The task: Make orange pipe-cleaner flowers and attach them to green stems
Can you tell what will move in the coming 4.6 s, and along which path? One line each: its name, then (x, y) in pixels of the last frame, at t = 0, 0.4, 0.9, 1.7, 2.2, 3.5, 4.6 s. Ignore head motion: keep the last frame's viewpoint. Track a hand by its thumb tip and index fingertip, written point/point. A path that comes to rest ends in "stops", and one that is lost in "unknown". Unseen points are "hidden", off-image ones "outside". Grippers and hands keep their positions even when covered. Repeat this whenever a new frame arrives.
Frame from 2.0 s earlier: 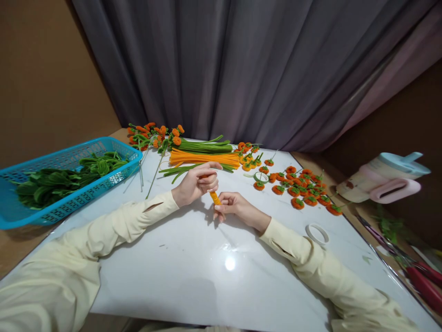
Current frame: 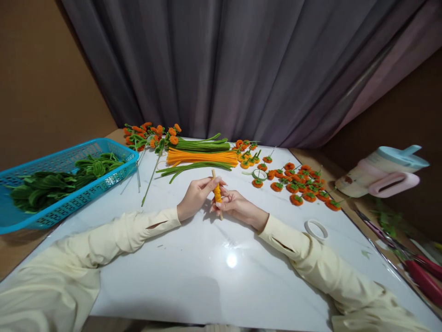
coiled orange pipe cleaner: (217, 192) (219, 192) (238, 72) (221, 119) (231, 82) (223, 192) (223, 219)
thin wooden stick: (217, 193) (219, 190) (237, 77) (220, 119) (218, 70) (223, 192) (223, 219)
left hand: (221, 179)/(225, 187) (226, 179)/(232, 188) (254, 19)/(251, 65) (231, 99)/(229, 115) (229, 47)/(240, 68) (225, 197)/(205, 202) (215, 223)/(207, 225)
right hand: (216, 206)/(214, 204) (216, 200)/(213, 191) (229, 88)/(234, 90) (216, 119)/(221, 116) (236, 74)/(254, 72) (250, 193)/(234, 200) (238, 225)/(235, 227)

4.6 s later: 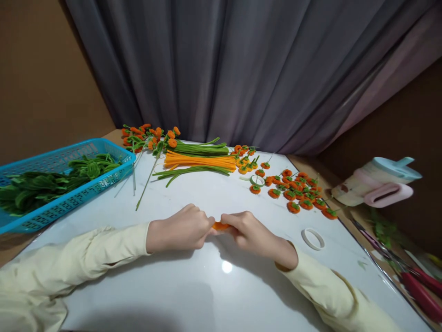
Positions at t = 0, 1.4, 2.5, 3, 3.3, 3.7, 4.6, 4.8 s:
left hand: (211, 229)/(202, 232) (202, 224)/(199, 228) (213, 220)/(208, 226) (211, 225)/(207, 224) (215, 223)/(219, 224) (214, 226)/(217, 226) (211, 225)/(216, 220) (212, 223)/(216, 216)
right hand: (234, 232)/(231, 235) (215, 229)/(223, 233) (220, 223)/(220, 222) (217, 226)/(219, 228) (222, 224)/(222, 229) (219, 225)/(220, 224) (220, 222)/(220, 223) (222, 221)/(221, 225)

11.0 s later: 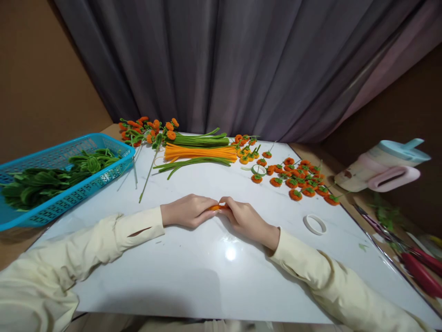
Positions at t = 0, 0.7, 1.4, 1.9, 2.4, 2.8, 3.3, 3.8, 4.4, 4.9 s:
thin wooden stick: (218, 207) (217, 202) (217, 203) (216, 199) (215, 198) (216, 200) (219, 199) (218, 199) (219, 201) (219, 203)
left hand: (215, 214)/(218, 212) (214, 206)/(217, 201) (209, 201)/(219, 197) (208, 199)/(219, 193) (206, 196)/(216, 189) (207, 198)/(217, 193) (213, 201)/(217, 198) (210, 200)/(216, 196) (211, 202)/(215, 201) (211, 203)/(213, 207)
right hand: (222, 210)/(220, 207) (228, 208)/(223, 204) (229, 208)/(224, 207) (229, 203)/(227, 204) (228, 202)/(228, 208) (227, 203)/(227, 208) (229, 202)/(225, 199) (229, 202)/(224, 202) (232, 205)/(223, 205) (229, 207)/(222, 209)

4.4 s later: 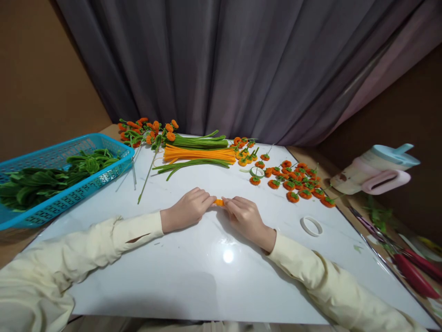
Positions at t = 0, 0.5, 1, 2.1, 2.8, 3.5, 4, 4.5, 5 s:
coiled orange pipe cleaner: (219, 203) (218, 204) (219, 206) (215, 204) (216, 204) (218, 204) (212, 204) (217, 203) (210, 207)
left hand: (210, 203)/(214, 202) (210, 204)/(212, 208) (206, 207)/(212, 213) (211, 209)/(222, 203) (212, 210)/(224, 202) (211, 209)/(220, 203) (210, 208)/(222, 205) unknown
right hand: (230, 206)/(222, 206) (228, 208)/(220, 210) (227, 210)/(221, 215) (228, 209)/(230, 215) (230, 210)/(228, 219) (227, 205)/(222, 207) (227, 208)/(221, 213) (222, 207)/(220, 209) (222, 215)/(213, 207)

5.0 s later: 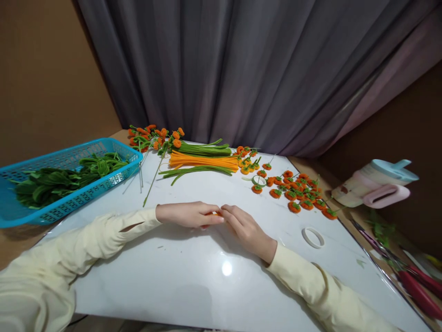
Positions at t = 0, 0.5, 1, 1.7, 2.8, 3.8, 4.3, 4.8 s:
coiled orange pipe cleaner: (213, 213) (208, 211) (211, 216) (208, 222) (199, 226) (222, 208) hidden hidden
thin wooden stick: hidden (220, 208) (219, 214) (207, 223) (202, 225) (224, 204) (224, 199) hidden
left hand: (226, 220)/(217, 226) (222, 201)/(216, 219) (226, 208)/(204, 216) (228, 210)/(217, 228) (226, 221)/(207, 229) (233, 214)/(229, 224) (226, 215)/(223, 221) (228, 214)/(222, 224)
right hand: (225, 222)/(217, 213) (234, 206)/(230, 199) (227, 205)/(226, 203) (224, 203)/(219, 205) (222, 208)/(220, 204) (220, 193)/(217, 175) (203, 196)/(217, 201) (203, 193)/(229, 219)

